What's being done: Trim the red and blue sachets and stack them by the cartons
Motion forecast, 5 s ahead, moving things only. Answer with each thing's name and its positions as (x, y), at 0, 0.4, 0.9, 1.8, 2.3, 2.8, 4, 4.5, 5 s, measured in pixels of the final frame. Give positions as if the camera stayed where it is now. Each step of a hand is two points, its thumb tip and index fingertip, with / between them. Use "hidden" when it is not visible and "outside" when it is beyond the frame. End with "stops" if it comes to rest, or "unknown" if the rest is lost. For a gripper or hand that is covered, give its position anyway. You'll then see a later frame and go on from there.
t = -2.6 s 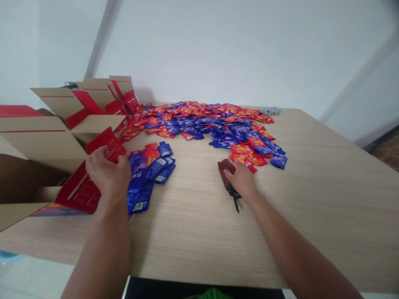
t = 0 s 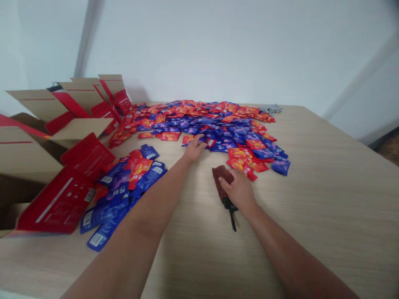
red and orange sachet: hidden hidden hidden hidden hidden hidden (182, 159) (196, 167) (209, 176)
blue sachet: (197, 140) (184, 143) (184, 143) (184, 143) (184, 143) (184, 143) (184, 143) (184, 143) (212, 192)
left hand: (206, 145)/(204, 137) (177, 151)/(167, 148) (167, 136)/(154, 134) unknown

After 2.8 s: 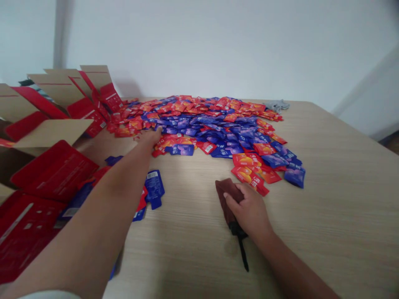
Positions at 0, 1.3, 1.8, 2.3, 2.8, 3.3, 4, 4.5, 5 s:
brown cloth-wrapped tool with black handle: (229, 207) (229, 204) (228, 202) (233, 203) (233, 208) (223, 226) (226, 216) (230, 206) (220, 228)
red and orange sachet: hidden (179, 169) (195, 179) (212, 188) (198, 187) (207, 236) (210, 227) (213, 220) (206, 231)
blue sachet: (181, 150) (181, 150) (181, 150) (218, 220) (229, 216) stops
right hand: (228, 193)/(230, 190) (227, 191)/(229, 188) (227, 191)/(230, 189) (231, 190)/(234, 190) (231, 194)/(235, 192) (217, 216)/(217, 210) (220, 206)/(222, 197) (226, 193)/(230, 191) (213, 220)/(215, 211)

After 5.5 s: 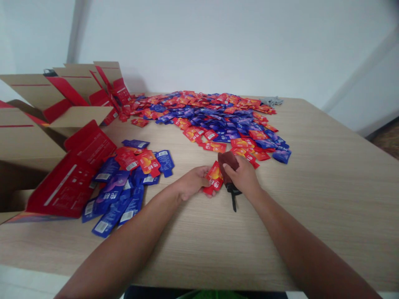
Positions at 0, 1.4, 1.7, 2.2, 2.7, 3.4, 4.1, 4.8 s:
brown cloth-wrapped tool with black handle: (229, 173) (221, 188) (223, 182) (231, 171) (231, 171) (224, 179) (228, 172) (220, 183)
red and orange sachet: (213, 179) (209, 188) (210, 186) (213, 177) (215, 176) (209, 174) (213, 176) (208, 185)
left hand: (216, 188)/(220, 177) (209, 189)/(220, 175) (213, 188)/(220, 176) (214, 182)/(217, 175) (220, 191)/(211, 176) (207, 169)/(210, 171) (215, 182)/(217, 173) (214, 183)/(220, 175)
right hand: (225, 165)/(228, 164) (215, 183)/(216, 178) (219, 173)/(221, 170) (228, 164)/(231, 162) (228, 164)/(232, 162) (220, 171)/(224, 170) (225, 163)/(228, 163) (215, 175)/(217, 172)

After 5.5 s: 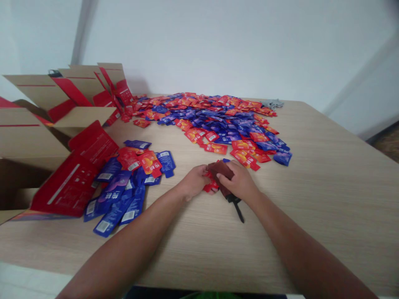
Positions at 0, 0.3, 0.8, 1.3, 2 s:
brown cloth-wrapped tool with black handle: (224, 181) (223, 182) (227, 178) (223, 182) (218, 188)
left hand: (216, 184)/(219, 176) (216, 184)/(220, 176) (217, 183)/(218, 175) (217, 184)/(220, 175) (208, 189)/(217, 176)
right hand: (219, 174)/(221, 172) (218, 175)/(220, 173) (223, 170)/(225, 168) (219, 175)/(220, 170) (212, 182)/(212, 176)

